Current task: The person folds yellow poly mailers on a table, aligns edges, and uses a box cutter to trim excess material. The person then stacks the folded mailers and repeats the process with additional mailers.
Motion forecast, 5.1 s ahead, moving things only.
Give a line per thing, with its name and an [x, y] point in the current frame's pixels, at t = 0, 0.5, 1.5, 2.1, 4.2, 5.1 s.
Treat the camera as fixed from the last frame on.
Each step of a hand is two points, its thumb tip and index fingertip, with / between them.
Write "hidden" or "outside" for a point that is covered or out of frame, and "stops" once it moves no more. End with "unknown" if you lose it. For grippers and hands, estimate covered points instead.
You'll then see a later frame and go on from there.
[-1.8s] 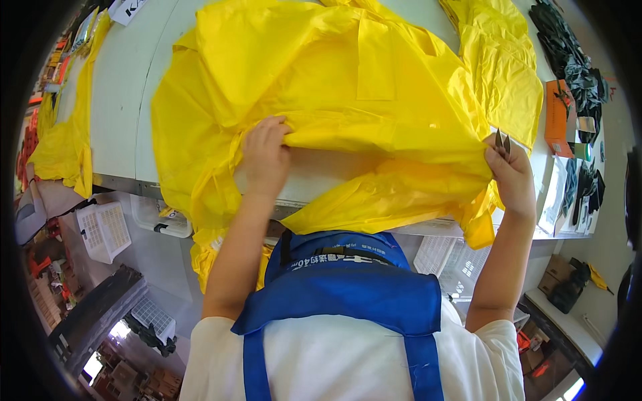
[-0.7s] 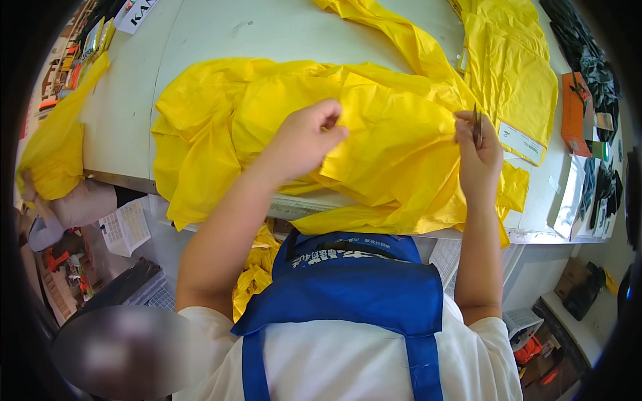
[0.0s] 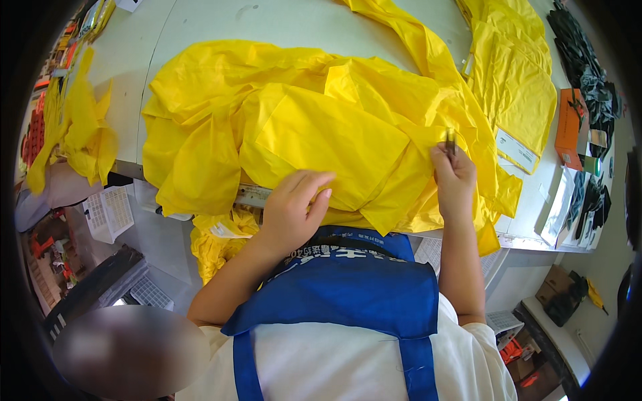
yellow raincoat: [321, 135] [332, 136] [310, 145] [308, 93] hidden [315, 32]
small metal thread snips: [450, 145] [476, 205] hidden hidden hidden hidden
left hand: [325, 192]/[331, 179] [345, 199]/[355, 196] [87, 165]/[95, 150] [150, 130]/[141, 129] unknown
right hand: [433, 150]/[433, 154] [466, 198]/[463, 202] [536, 140]/[534, 134] [417, 223]/[420, 217] unknown

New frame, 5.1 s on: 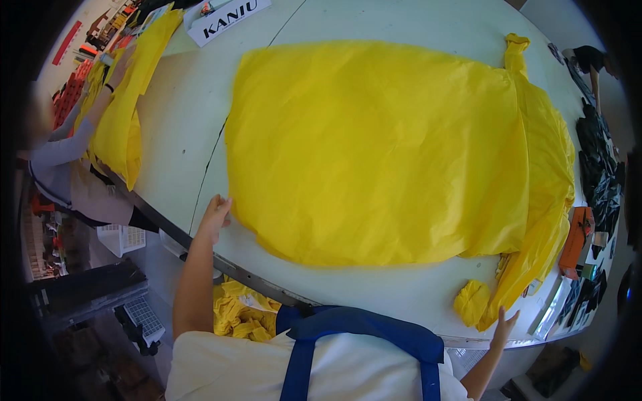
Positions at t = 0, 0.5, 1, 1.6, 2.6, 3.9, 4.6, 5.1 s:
yellow raincoat: [391, 155] [391, 152] [406, 158] [385, 161] [352, 174] [360, 181] [360, 181] [397, 196]
left hand: [231, 195]/[222, 189] [273, 210]/[282, 161] [302, 186]/[304, 166] [259, 210]/[266, 199] [167, 207]/[173, 202] [228, 118]/[218, 104] [322, 233]/[332, 208] [315, 231]/[326, 209]
right hand: [506, 304]/[521, 303] [516, 292]/[514, 285] [519, 294]/[515, 286] [520, 292]/[514, 284] [549, 312]/[545, 311] [477, 257]/[489, 244] [535, 240]/[543, 244] [531, 227]/[538, 231]

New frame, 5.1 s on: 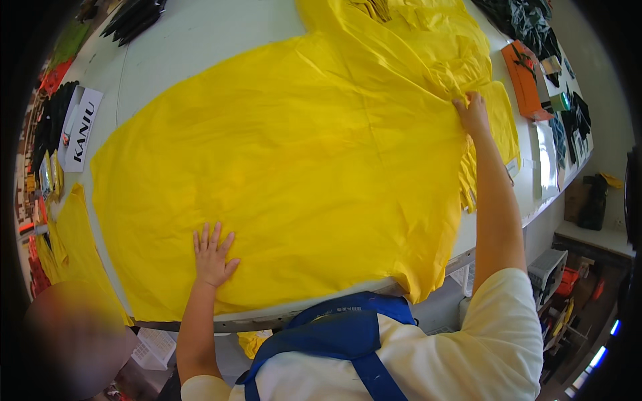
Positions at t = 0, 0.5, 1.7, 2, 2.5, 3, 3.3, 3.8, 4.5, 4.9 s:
yellow raincoat: [296, 170] [304, 179] [299, 197] [298, 239] [283, 191] [291, 193] [254, 205] [226, 239] [258, 237] [249, 250]
left hand: [238, 258]/[232, 234] [315, 291]/[320, 268] [378, 291]/[390, 259] [384, 287]/[394, 261] [335, 251]/[338, 240] [306, 283]/[309, 271] [223, 282]/[214, 275] [271, 318]/[254, 298] [370, 319]/[357, 308] [309, 329]/[292, 325]
right hand: [456, 101]/[468, 100] [456, 214]/[458, 215] [429, 304]/[423, 291] [477, 331]/[470, 306] [439, 197]/[440, 177] [455, 153]/[451, 145] [384, 234]/[373, 218] [292, 259]/[273, 252] [351, 252]/[341, 238] [354, 263]/[356, 261]

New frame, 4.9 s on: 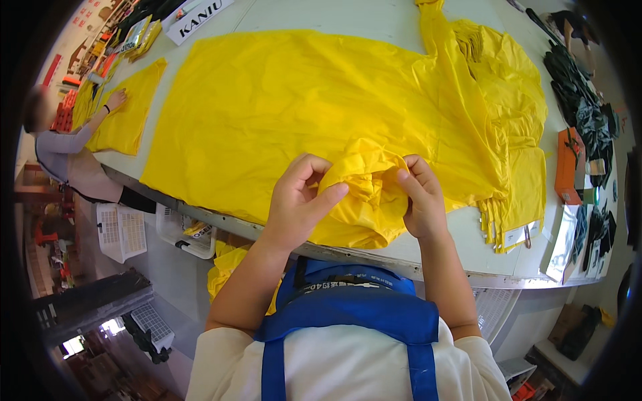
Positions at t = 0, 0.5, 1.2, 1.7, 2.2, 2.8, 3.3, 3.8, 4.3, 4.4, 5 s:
yellow raincoat: [321, 130] [316, 129] [306, 139] [288, 141] [281, 136] [284, 139] [287, 135] [285, 139] [275, 151] [274, 143] [336, 146]
left hand: [342, 191]/[332, 177] [344, 190]/[349, 173] [223, 165]/[221, 161] [250, 186]/[241, 183] [206, 157]/[210, 157] [234, 175]/[241, 164] [223, 173]/[227, 164] [184, 198]/[181, 198] [156, 172]/[155, 166] [162, 149]/[162, 149] [303, 173]/[306, 148]
right hand: [399, 170]/[401, 170] [412, 167]/[398, 163] [355, 241]/[359, 207] [387, 198]/[395, 174] unknown

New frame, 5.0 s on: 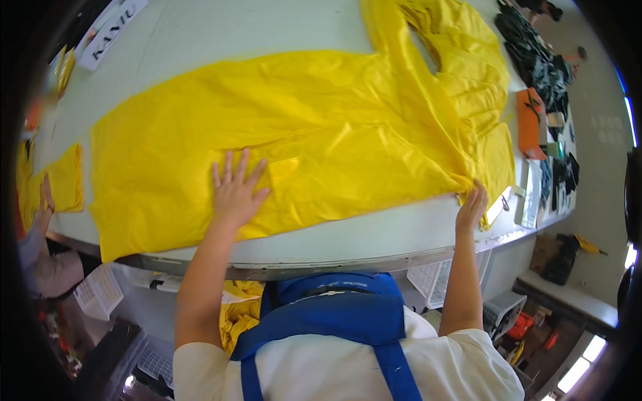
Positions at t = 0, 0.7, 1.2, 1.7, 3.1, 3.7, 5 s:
yellow raincoat: [296, 150] [326, 158] [320, 161] [326, 163] [322, 169] [293, 165] [348, 171]
left hand: [266, 190]/[263, 161] [260, 192]/[260, 165] [264, 198]/[265, 172] [295, 189]/[294, 166] [384, 95]/[370, 96] [254, 76]/[232, 62] [332, 201]/[331, 185]
right hand: [465, 184]/[470, 175] [465, 202]/[461, 195] [450, 209]/[450, 203] [449, 122]/[449, 115] [445, 179]/[445, 178] [399, 166]/[399, 144] [426, 182]/[432, 158]

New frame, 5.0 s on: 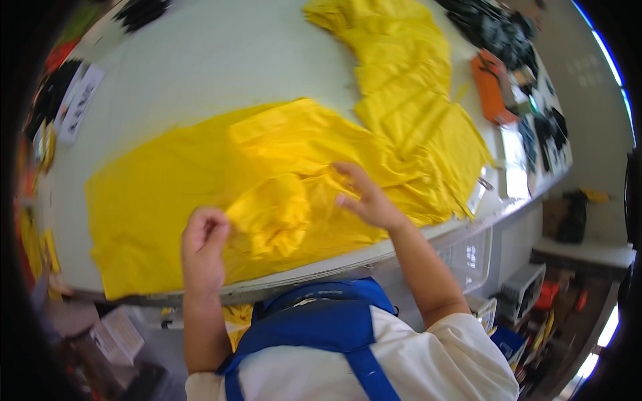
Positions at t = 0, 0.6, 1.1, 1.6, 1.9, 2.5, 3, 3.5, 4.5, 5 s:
yellow raincoat: [266, 195] [260, 192] [227, 213] [212, 229] [211, 230] [212, 226] [211, 226] [211, 228] [221, 221] [220, 222]
small metal thread snips: [485, 183] [510, 189] [299, 268] [314, 241] [293, 255] [287, 262] [290, 260] [278, 264] [335, 252] [309, 261]
left hand: [230, 229]/[224, 215] [269, 231]/[273, 203] [265, 237]/[259, 226] [257, 249]/[246, 244] [255, 248]/[248, 244] [259, 249]/[251, 243] [261, 247]/[255, 242] [264, 247]/[259, 242] [278, 268]/[276, 248] [292, 275]/[276, 242]
right hand: [352, 187]/[356, 160] [500, 188]/[500, 184] [301, 238]/[288, 227] [323, 244]/[319, 208] [317, 243]/[310, 223] [313, 248]/[303, 233] [311, 247]/[306, 230] [304, 251]/[297, 235] [348, 239]/[341, 215] [324, 262]/[328, 241]

